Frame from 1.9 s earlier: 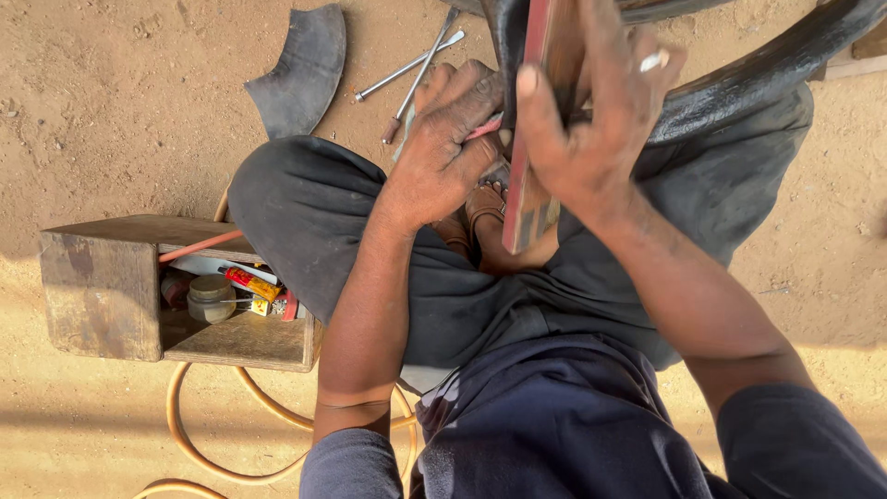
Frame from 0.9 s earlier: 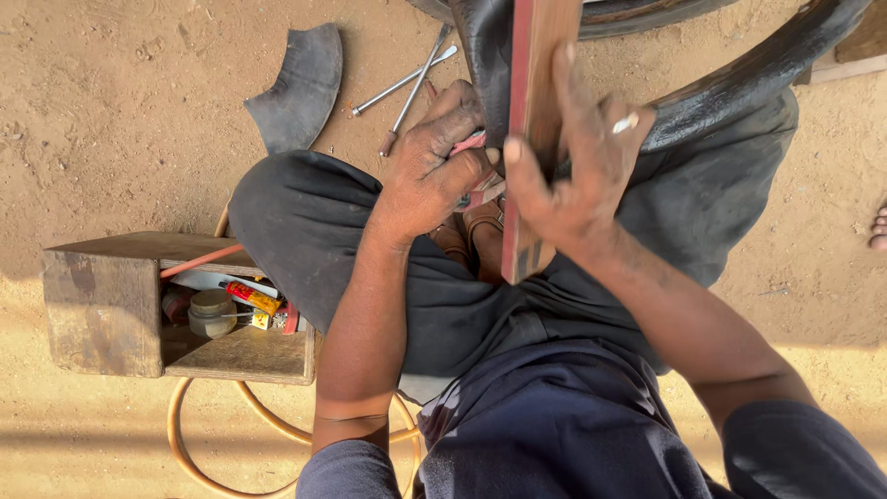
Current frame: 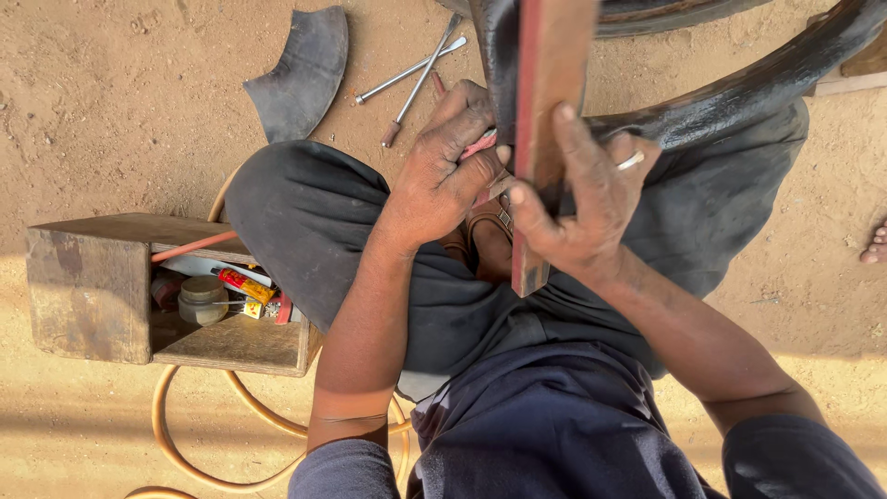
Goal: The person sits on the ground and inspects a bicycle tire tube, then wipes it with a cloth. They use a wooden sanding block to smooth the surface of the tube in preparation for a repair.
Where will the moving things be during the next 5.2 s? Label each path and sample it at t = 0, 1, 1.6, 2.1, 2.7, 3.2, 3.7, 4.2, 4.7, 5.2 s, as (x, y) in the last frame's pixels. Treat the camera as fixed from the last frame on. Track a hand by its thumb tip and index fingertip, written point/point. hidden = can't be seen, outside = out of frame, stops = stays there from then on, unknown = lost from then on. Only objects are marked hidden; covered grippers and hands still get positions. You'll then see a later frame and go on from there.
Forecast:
wooden sanding block with red sandpaper: (549, 111) (533, 122) (546, 100) (550, 91) (574, 72) (592, 60) (579, 70) (598, 68) (586, 73) (596, 100)
black rubber inner tube: (502, 69) (497, 61) (511, 60) (512, 53) (529, 61) (537, 59) (530, 61) (536, 63) (531, 60) (528, 85)
left hand: (506, 157)/(515, 118) (506, 141)/(499, 109) (507, 146)/(509, 113) (509, 143)/(511, 110) (502, 136)/(500, 97) (507, 136)/(508, 94) (502, 139)/(497, 87) (503, 143)/(499, 87) stops
right hand: (520, 164)/(585, 91) (536, 125)/(617, 49) (543, 79)/outside (554, 53)/outside (615, 13)/outside outside/(664, 22) outside/(649, 23) outside/(668, 22) (648, 5)/(684, 13) (594, 61)/(651, 34)

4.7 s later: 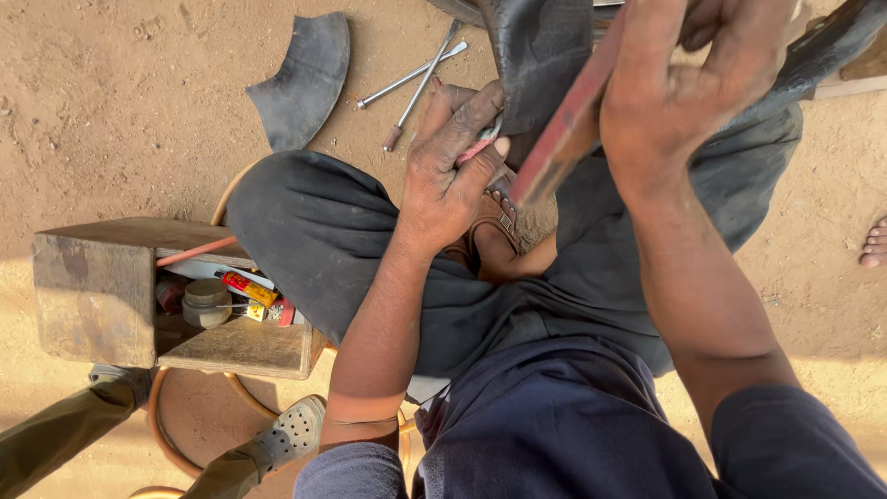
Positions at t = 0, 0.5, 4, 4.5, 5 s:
wooden sanding block with red sandpaper: (593, 76) (603, 103) (587, 70) (601, 72) (592, 73)
black rubber inner tube: (538, 62) (535, 88) (517, 77) (523, 76) (513, 80)
left hand: (506, 150)/(505, 88) (503, 147)/(502, 94) (489, 150)/(497, 130) (496, 153)/(500, 126) (480, 161)/(489, 120)
right hand: (656, 9)/(691, 17) (601, 64)/(658, 37) (635, 35)/outside (600, 55)/outside (639, 54)/outside

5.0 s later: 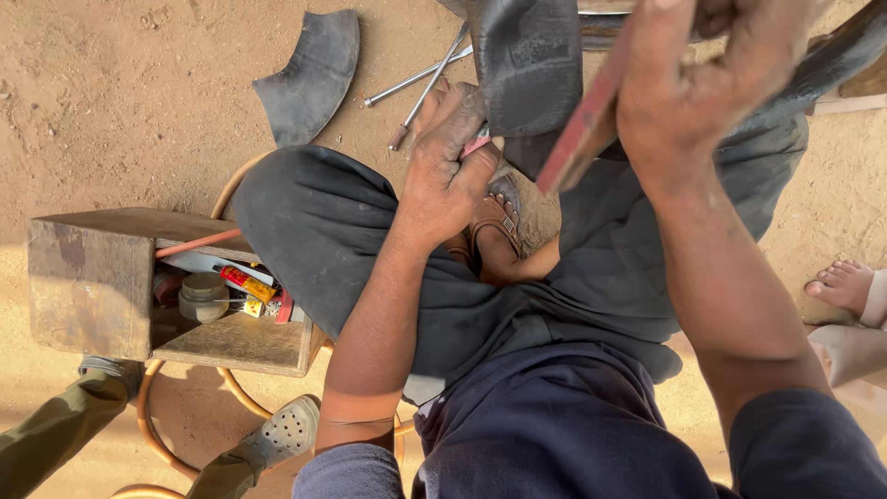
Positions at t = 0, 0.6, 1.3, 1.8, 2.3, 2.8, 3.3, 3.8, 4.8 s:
wooden sanding block with red sandpaper: (613, 69) (545, 263) stops
black rubber inner tube: (532, 72) (528, 77) (521, 47) (525, 86) (525, 101) (527, 88) (528, 94) (523, 94) (529, 89)
pink and teal cloth bundle: (475, 144) (475, 152) (475, 151) (503, 194) (505, 200) (502, 198) (508, 208) (504, 209) (496, 197)
left hand: (494, 153)/(505, 112) (504, 156)/(502, 109) (514, 157)/(509, 119) (518, 176)/(535, 132) (518, 184)/(541, 139) (510, 186)/(532, 126) (514, 195)/(543, 142) (513, 191)/(539, 143) (507, 178)/(520, 115)
right hand: (663, 51)/outside (587, 264)/(597, 204) (586, 29)/(562, 68) (566, 37)/(546, 73) (561, 42)/(543, 74) (580, 43)/(565, 81) (568, 40)/(547, 80) (569, 35)/(557, 75) (670, 109)/(643, 114)

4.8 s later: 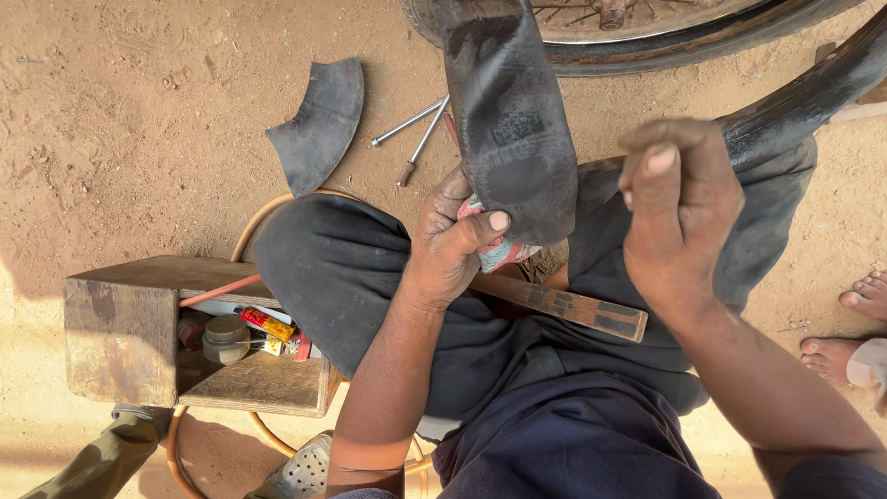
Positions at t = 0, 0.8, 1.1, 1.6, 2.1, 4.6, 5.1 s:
wooden sanding block with red sandpaper: (547, 301) (544, 315) (658, 335) (538, 157) (538, 147) (525, 124) (616, 145)
black rubber inner tube: (516, 139) (509, 141) (508, 137) (490, 136) (490, 133) (487, 127) (491, 141)
pink and teal cloth bundle: (491, 241) (488, 229) (484, 224) (484, 203) (486, 203) (487, 209) (489, 252)
left hand: (500, 223)/(510, 161) (510, 204)/(499, 161) (510, 199)/(502, 156) (517, 194)/(518, 164) (521, 191)/(518, 170) (524, 207)/(511, 174) (496, 216)/(487, 162)
right hand: (648, 161)/(625, 161) (555, 335)/(523, 287) (663, 366)/(620, 284) (517, 193)/(552, 111) (519, 196)/(549, 124) (516, 144)/(541, 65) (622, 143)/(641, 43)

